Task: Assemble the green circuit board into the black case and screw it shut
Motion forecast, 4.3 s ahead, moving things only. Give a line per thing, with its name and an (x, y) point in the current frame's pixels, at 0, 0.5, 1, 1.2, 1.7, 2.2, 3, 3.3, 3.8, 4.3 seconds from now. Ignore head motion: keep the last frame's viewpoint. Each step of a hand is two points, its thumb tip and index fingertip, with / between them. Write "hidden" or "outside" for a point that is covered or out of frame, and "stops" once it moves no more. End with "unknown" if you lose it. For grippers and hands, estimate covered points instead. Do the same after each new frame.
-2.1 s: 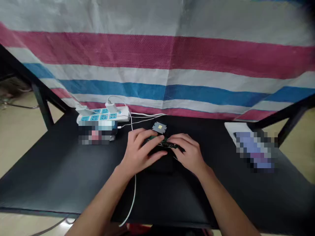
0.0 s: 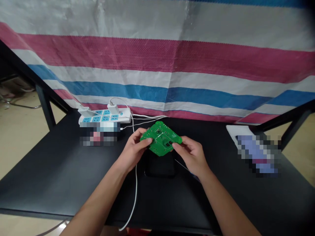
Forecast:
green circuit board: (160, 138) (167, 145) (158, 152) (161, 155) (168, 146) (164, 155) (166, 155) (167, 156) (168, 155) (168, 153)
black case shell: (160, 165) (160, 165) (160, 165) (160, 165) (160, 165) (160, 165) (160, 164) (164, 162) (171, 159) (171, 160)
left hand: (153, 139)/(148, 139) (171, 158)/(162, 138) (151, 141)/(168, 148) (151, 145)/(170, 143) (149, 144)/(145, 132) (149, 187)/(159, 138) (152, 174)/(162, 136) (155, 170)/(165, 139) (159, 169)/(169, 141) (160, 168)/(168, 141)
right hand: (172, 145)/(171, 147) (173, 141)/(173, 142) (169, 144)/(165, 139) (172, 144)/(169, 143) (176, 139)/(175, 136) (168, 145)/(165, 143) (169, 145)/(167, 143) (172, 148)/(169, 144) (175, 144)/(171, 142) (172, 141)/(173, 129)

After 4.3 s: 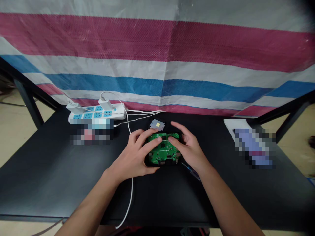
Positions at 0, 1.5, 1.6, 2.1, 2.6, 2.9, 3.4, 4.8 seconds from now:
green circuit board: (164, 149) (130, 126) (128, 126) (131, 128) (147, 143) hidden hidden hidden
black case shell: (163, 161) (125, 127) (123, 126) (121, 131) (136, 148) (139, 164) (143, 163) (142, 162)
black case cover with white label: (157, 125) (157, 125) (156, 127) (148, 125) (169, 141) (147, 149) (149, 145) (154, 155)
left hand: (157, 164)/(163, 137) (123, 126)/(121, 123) (122, 126)/(120, 123) (121, 123)/(122, 122) (140, 128)/(144, 128) (146, 130)/(151, 131) (146, 130)/(146, 128) (149, 132)/(150, 133)
right hand: (168, 137)/(169, 124) (174, 124)/(176, 118) (153, 134)/(158, 123) (147, 135)/(151, 118) (177, 152)/(194, 127) (155, 165)/(167, 138) (158, 158)/(162, 140) (162, 140)/(160, 133)

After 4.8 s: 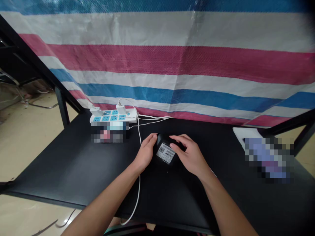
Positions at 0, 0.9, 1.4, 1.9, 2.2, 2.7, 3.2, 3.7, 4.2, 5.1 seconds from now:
black case shell: (157, 156) (157, 152) (162, 149) (161, 149) (159, 151) (160, 160) (160, 164) (160, 165) (162, 158) (163, 158)
black case cover with white label: (166, 153) (186, 149) (213, 133) (201, 134) (183, 158) (168, 153) (166, 152) (163, 152) (162, 146) (163, 148)
left hand: (159, 135)/(160, 137) (155, 134)/(157, 138) (152, 133)/(155, 137) (152, 132)/(155, 136) (157, 134)/(158, 139) (159, 136)/(161, 140) (156, 134)/(164, 140) (160, 135)/(162, 138) (154, 132)/(158, 137) (156, 134)/(152, 147)
right hand: (171, 144)/(169, 137) (199, 142)/(196, 130) (217, 142)/(206, 130) (205, 139)/(201, 129) (184, 143)/(185, 138) (166, 140)/(164, 138) (163, 138)/(161, 136) (161, 137)/(161, 132) (172, 137)/(174, 132) (168, 139)/(172, 135)

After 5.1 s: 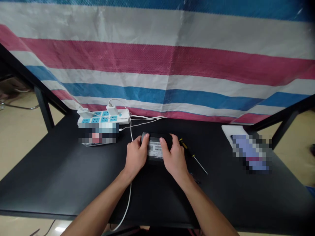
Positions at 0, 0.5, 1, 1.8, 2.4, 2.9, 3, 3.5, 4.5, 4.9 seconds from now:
black case shell: (156, 159) (153, 154) (154, 167) stops
black case cover with white label: (156, 149) (152, 144) (155, 158) stops
left hand: (149, 134)/(145, 147) (146, 133)/(143, 137) (148, 142)/(147, 137) (146, 138)/(143, 136) (156, 151)/(155, 141) (156, 149)/(159, 145) (157, 149)/(159, 145) (156, 148)/(162, 146) (155, 145)/(159, 141) (156, 146)/(159, 141)
right hand: (161, 138)/(165, 134) (187, 138)/(185, 138) (186, 143)/(185, 137) (181, 143)/(180, 143) (174, 144)/(177, 145) (163, 146)/(158, 148) (163, 147)/(159, 148) (165, 142)/(160, 142) (169, 168)/(163, 169) (169, 169)/(165, 164)

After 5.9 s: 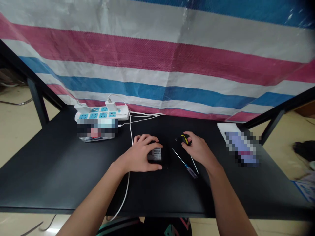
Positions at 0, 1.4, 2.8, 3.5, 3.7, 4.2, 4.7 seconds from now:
yellow and black screwdriver: (187, 142) (174, 148) (171, 150) (173, 151) (170, 149) stops
right hand: (185, 143)/(185, 134) (175, 157)/(175, 150) (179, 156)/(175, 147) (178, 157)/(175, 146) (178, 155)/(176, 147) (179, 154)/(178, 146) (177, 155)/(178, 147)

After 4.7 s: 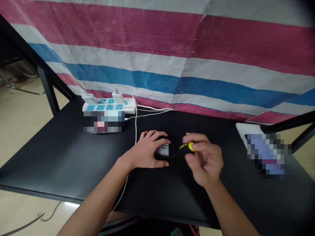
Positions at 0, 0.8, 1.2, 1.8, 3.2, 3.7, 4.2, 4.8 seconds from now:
yellow and black screwdriver: (185, 149) (188, 150) (185, 151) (193, 149) (193, 160) (186, 158) (189, 154) (184, 161)
right hand: (189, 157)/(193, 148) (189, 156)/(192, 147) (189, 160)/(191, 152) (188, 154)/(202, 147) (189, 164)/(199, 162) (189, 167)/(190, 159) (189, 160)/(195, 158) (192, 172)/(187, 164)

